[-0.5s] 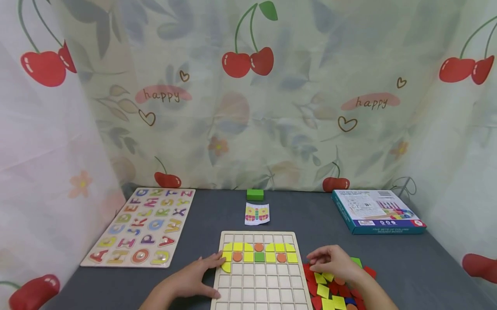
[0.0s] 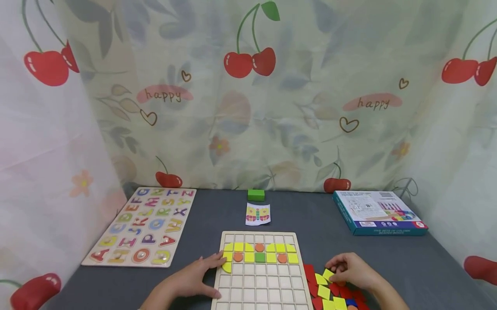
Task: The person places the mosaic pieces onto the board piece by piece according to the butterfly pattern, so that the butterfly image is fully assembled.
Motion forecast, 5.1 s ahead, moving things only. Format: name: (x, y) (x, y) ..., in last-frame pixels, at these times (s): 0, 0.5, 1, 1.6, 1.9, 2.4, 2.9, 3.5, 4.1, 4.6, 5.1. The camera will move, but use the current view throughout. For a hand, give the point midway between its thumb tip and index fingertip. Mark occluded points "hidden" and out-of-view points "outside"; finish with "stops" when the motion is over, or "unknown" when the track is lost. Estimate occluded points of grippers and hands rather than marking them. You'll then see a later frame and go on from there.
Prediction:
yellow square tile: (328, 275) (328, 274) (311, 265) (272, 258) (252, 257) (238, 266) stops
right hand: (324, 270) (322, 267) (305, 256) (271, 250) (252, 250) (239, 259) (243, 261) (282, 264) (315, 288) (328, 299) (330, 298)

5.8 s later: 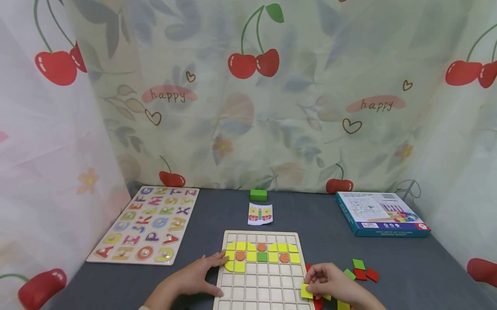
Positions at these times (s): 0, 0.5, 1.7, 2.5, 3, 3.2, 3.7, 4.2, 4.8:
yellow square tile: (307, 291) (270, 276) (251, 267) stops
green square tile: (359, 264) (359, 264) (359, 264) (359, 264) (359, 264) (358, 265) (358, 263) (344, 254) (297, 246)
right hand: (302, 279) (268, 266) (253, 262) (317, 253) (352, 255) (355, 258) (355, 259) (341, 247) (295, 239)

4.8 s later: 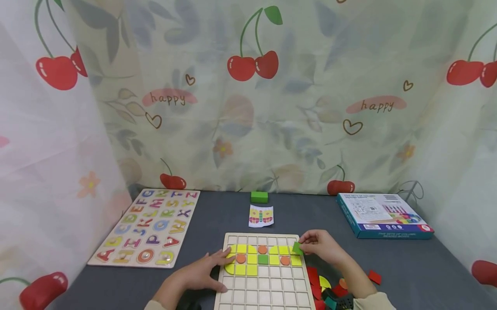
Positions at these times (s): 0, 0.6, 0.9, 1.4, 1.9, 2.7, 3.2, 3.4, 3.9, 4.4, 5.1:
green square tile: (298, 248) (265, 262) (264, 269) stops
yellow square tile: (346, 307) (346, 307) (346, 307) (346, 307) (346, 307) (346, 307) (346, 307) (346, 307) (346, 309) (335, 297) (286, 268)
right hand: (296, 241) (265, 254) (264, 261) (268, 262) (296, 258) (315, 262) (336, 274) (338, 290) (342, 303) (332, 287) (284, 259)

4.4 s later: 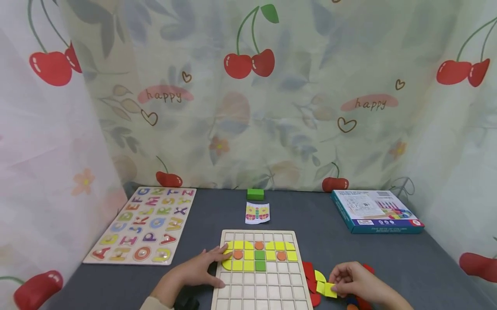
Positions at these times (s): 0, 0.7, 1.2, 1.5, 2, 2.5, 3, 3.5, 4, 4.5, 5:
yellow square tile: (330, 290) (282, 263) (272, 265) stops
yellow square tile: (321, 288) (321, 288) (321, 288) (321, 288) (321, 288) (321, 288) (321, 288) (322, 288) (322, 288) (320, 280) (299, 267)
right hand: (327, 280) (280, 254) (271, 257) (270, 258) (278, 254) (306, 258) (320, 277) (320, 284) (319, 284) (316, 269) (296, 258)

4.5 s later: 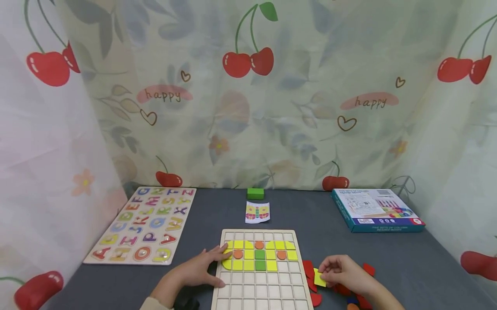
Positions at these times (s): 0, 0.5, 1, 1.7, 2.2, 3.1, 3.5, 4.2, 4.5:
yellow square tile: (320, 279) (299, 267) (283, 264) stops
yellow quarter-circle tile: (320, 275) (320, 275) (320, 275) (320, 275) (320, 275) (319, 272) (316, 264) (294, 264) (295, 265)
right hand: (316, 269) (297, 257) (282, 256) (290, 257) (313, 263) (313, 268) (309, 256) (293, 256) (293, 256)

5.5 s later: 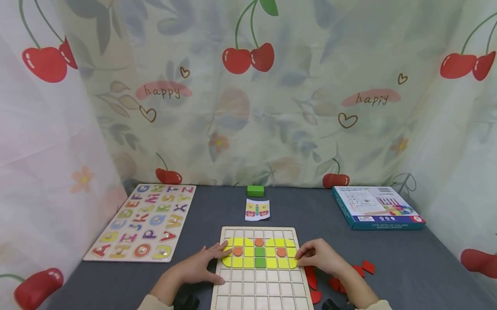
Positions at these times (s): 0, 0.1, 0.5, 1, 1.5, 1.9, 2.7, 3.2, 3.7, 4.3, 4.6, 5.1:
red quarter-circle tile: (310, 271) (310, 271) (310, 271) (310, 271) (310, 271) (308, 269) (298, 266) (296, 273) stops
right hand: (294, 256) (296, 254) (304, 255) (308, 267) (307, 268) (304, 264) (294, 255) (296, 267) (294, 270) (304, 259) (320, 257) (335, 271)

